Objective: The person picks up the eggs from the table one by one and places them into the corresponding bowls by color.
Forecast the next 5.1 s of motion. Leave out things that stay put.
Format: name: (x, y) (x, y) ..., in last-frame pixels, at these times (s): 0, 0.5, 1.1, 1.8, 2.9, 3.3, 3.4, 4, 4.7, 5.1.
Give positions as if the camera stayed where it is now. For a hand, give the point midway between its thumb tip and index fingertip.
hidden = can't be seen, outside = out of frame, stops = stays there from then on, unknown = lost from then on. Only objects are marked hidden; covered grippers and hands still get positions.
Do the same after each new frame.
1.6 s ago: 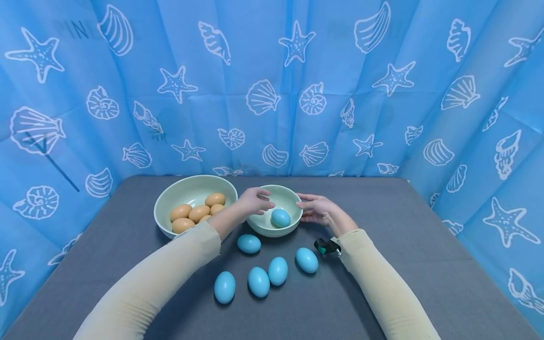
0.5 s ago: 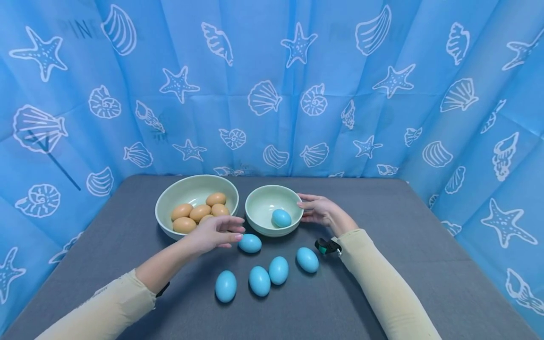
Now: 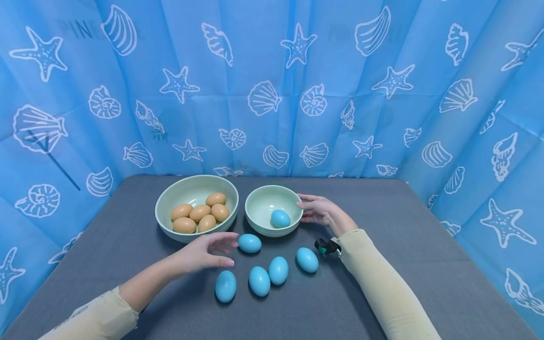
blue egg: (225, 286) (225, 286) (225, 286) (228, 283) (244, 242) (249, 231) (250, 231) (256, 220) (264, 211) (267, 212)
left hand: (243, 248) (236, 270) (235, 285) (236, 282) (253, 240) (259, 230) (260, 228) (264, 216) (272, 209) (276, 210)

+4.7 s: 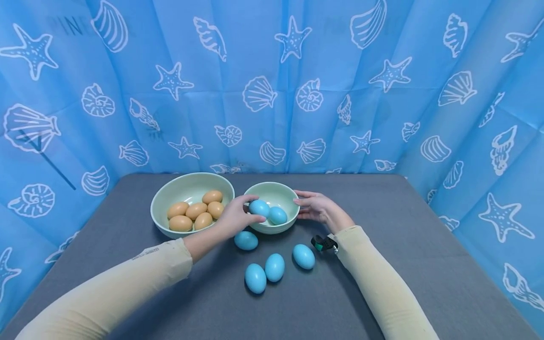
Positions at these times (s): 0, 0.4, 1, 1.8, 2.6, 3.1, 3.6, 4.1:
blue egg: (259, 209) (262, 209) (270, 216) stops
left hand: (268, 207) (272, 207) (277, 217) (278, 216) (266, 202) (251, 221) (250, 232) (252, 238)

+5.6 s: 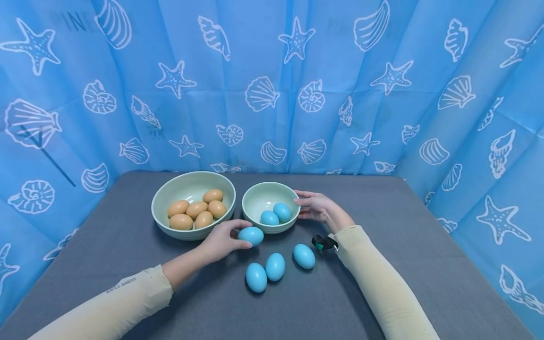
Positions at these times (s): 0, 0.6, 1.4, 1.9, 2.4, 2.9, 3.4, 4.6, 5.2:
blue egg: (251, 236) (256, 225) (267, 212) (274, 208) (278, 213) (280, 214) (282, 212) (277, 219) (276, 218)
left hand: (257, 235) (263, 224) (273, 210) (280, 207) (287, 212) (289, 214) (291, 212) (282, 214) (268, 211)

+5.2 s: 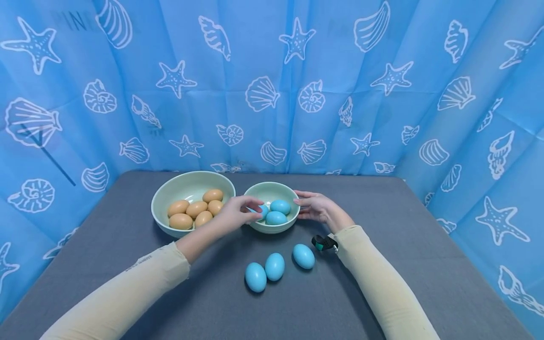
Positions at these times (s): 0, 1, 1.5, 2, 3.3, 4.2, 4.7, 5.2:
blue egg: (256, 277) (256, 277) (255, 277) (256, 277) (258, 269) (263, 233) (260, 212) (263, 211)
left hand: (268, 210) (262, 266) (262, 272) (262, 273) (264, 266) (267, 229) (265, 209) (269, 208)

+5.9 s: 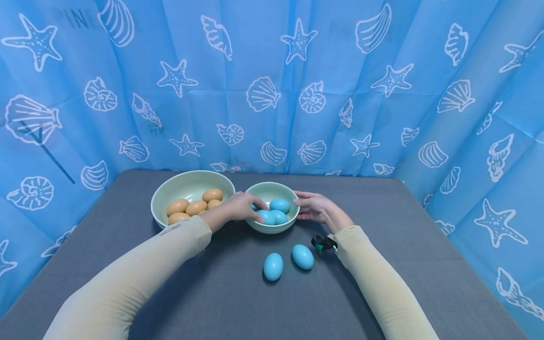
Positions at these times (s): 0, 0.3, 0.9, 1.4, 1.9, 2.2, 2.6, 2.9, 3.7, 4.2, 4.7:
blue egg: (273, 266) (273, 266) (273, 266) (273, 266) (273, 266) (273, 266) (273, 266) (273, 266) (273, 266) (273, 260) (273, 246)
left hand: (271, 215) (272, 215) (272, 216) (269, 211) (263, 216) (266, 232) (273, 253) (276, 259) (281, 267) (280, 261) (280, 246)

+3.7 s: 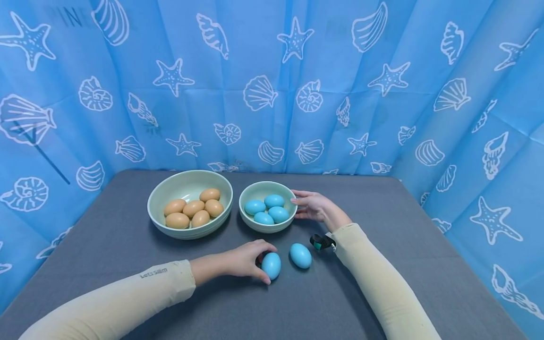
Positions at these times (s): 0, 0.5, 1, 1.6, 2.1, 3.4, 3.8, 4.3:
blue egg: (271, 265) (271, 259) (271, 245) (271, 230) (270, 215) (278, 213) stops
left hand: (278, 266) (278, 260) (278, 245) (278, 228) (277, 213) (281, 211) (278, 208) (289, 231)

